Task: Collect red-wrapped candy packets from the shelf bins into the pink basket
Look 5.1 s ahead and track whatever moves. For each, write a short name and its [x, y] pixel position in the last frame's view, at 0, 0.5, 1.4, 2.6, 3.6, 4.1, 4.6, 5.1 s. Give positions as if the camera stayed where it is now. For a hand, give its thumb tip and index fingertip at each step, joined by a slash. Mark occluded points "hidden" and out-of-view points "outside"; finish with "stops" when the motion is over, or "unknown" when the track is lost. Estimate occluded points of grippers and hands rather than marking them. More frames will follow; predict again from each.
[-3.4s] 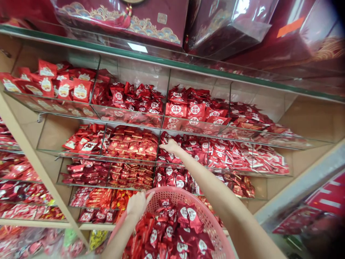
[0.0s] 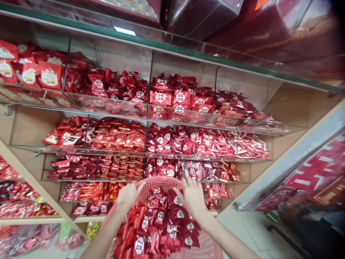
right hand: [176, 187]/[181, 181] [176, 135]/[181, 131] [177, 135]/[177, 130] [171, 137]/[174, 134] [174, 147]/[174, 137] [175, 144]/[176, 136] [180, 153]/[175, 145] [177, 142]/[180, 137]

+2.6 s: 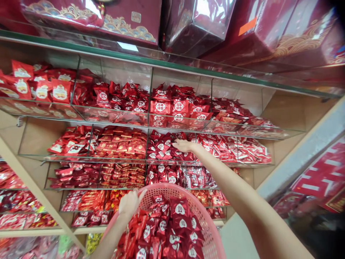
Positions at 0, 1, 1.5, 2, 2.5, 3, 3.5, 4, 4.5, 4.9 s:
pink plastic basket: [163, 232] [163, 233] [164, 233] [164, 233] [163, 232] [165, 242] [164, 244] [164, 245] [164, 243] [164, 238]
dark red candy packet with white heart label: hidden hidden hidden hidden [179, 143] [184, 153] [195, 212] [193, 200] [193, 210] hidden
right hand: [172, 144]/[175, 141] [175, 153]/[175, 143] [176, 151]/[177, 143] [181, 160]/[177, 151] [178, 148]/[181, 144] [181, 159]/[180, 155] [194, 214]/[194, 206] [193, 204]/[196, 197] [196, 208]/[191, 192] [178, 216]/[177, 197]

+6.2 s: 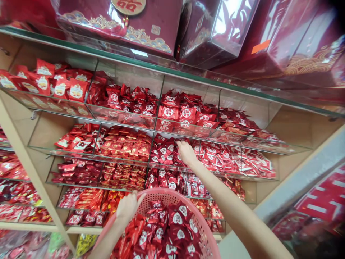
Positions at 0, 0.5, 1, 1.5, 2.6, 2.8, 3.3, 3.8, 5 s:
pink plastic basket: [159, 236] [159, 238] [160, 235] [159, 234] [154, 236] [153, 243] [152, 253] [151, 255] [151, 257]
red candy packet with white label: hidden hidden hidden hidden [180, 154] [180, 155] [189, 152] [189, 210] [173, 218]
right hand: [180, 149]/[177, 143] [175, 162]/[176, 150] [181, 150]/[181, 147] [182, 154]/[181, 149] [180, 159]/[177, 148] [179, 158]/[177, 150] [188, 152]/[188, 145] [189, 211]/[190, 202] [174, 220]/[175, 206]

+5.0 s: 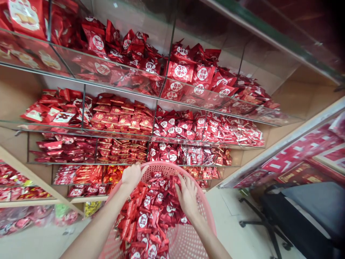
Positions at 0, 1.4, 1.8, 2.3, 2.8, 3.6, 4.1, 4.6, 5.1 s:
red candy packet with white label: [177, 183] [180, 184] [194, 189] [191, 188] [193, 188] [179, 186] [180, 191] [184, 198] [182, 200]
right hand: [178, 185]/[178, 174] [181, 208]/[174, 195] [196, 193]/[198, 186] [190, 188]/[194, 185] [192, 188]/[196, 183] [187, 193]/[176, 181] [187, 195]/[177, 185] [186, 201]/[184, 191] [183, 206]/[183, 192]

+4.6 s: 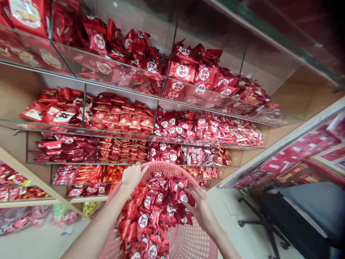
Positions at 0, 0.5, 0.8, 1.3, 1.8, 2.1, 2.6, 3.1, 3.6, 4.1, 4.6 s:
pink plastic basket: [160, 214] [160, 214] [160, 215] [160, 213] [160, 213] [160, 213] [160, 213] [160, 213] [159, 213] [159, 213] [176, 215]
left hand: [147, 166]/[138, 167] [147, 167]/[138, 167] [147, 167]/[138, 167] [148, 167]/[138, 167] [148, 167]/[138, 167] [148, 167]/[138, 167] [147, 167]/[138, 167] [148, 167]/[138, 167] [148, 167]/[138, 167] [148, 166]/[138, 167] [152, 173]/[140, 177]
right hand: [186, 201]/[184, 190] [184, 206]/[183, 192] [184, 199]/[186, 189] [187, 178]/[188, 172] [187, 179]/[185, 178] [179, 188]/[176, 190] [182, 182]/[180, 184] [180, 188]/[180, 191] [185, 187]/[177, 184] [205, 205]/[211, 195] [226, 223]/[220, 216]

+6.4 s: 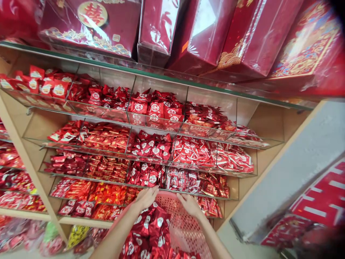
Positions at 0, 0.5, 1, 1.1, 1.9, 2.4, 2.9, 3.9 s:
pink plastic basket: [161, 232] [160, 227] [162, 219] [162, 219] [162, 214] [162, 217] [160, 219] [161, 251]
red and white patterned candy packet: hidden hidden hidden hidden hidden [199, 150] [200, 148] [178, 225]
right hand: [179, 194]/[179, 202] [179, 199]/[181, 204] [200, 176]/[199, 177] [206, 161]/[204, 158] [200, 145]/[197, 144] [195, 154]/[195, 147] [197, 147]/[198, 145] [176, 220]/[176, 224]

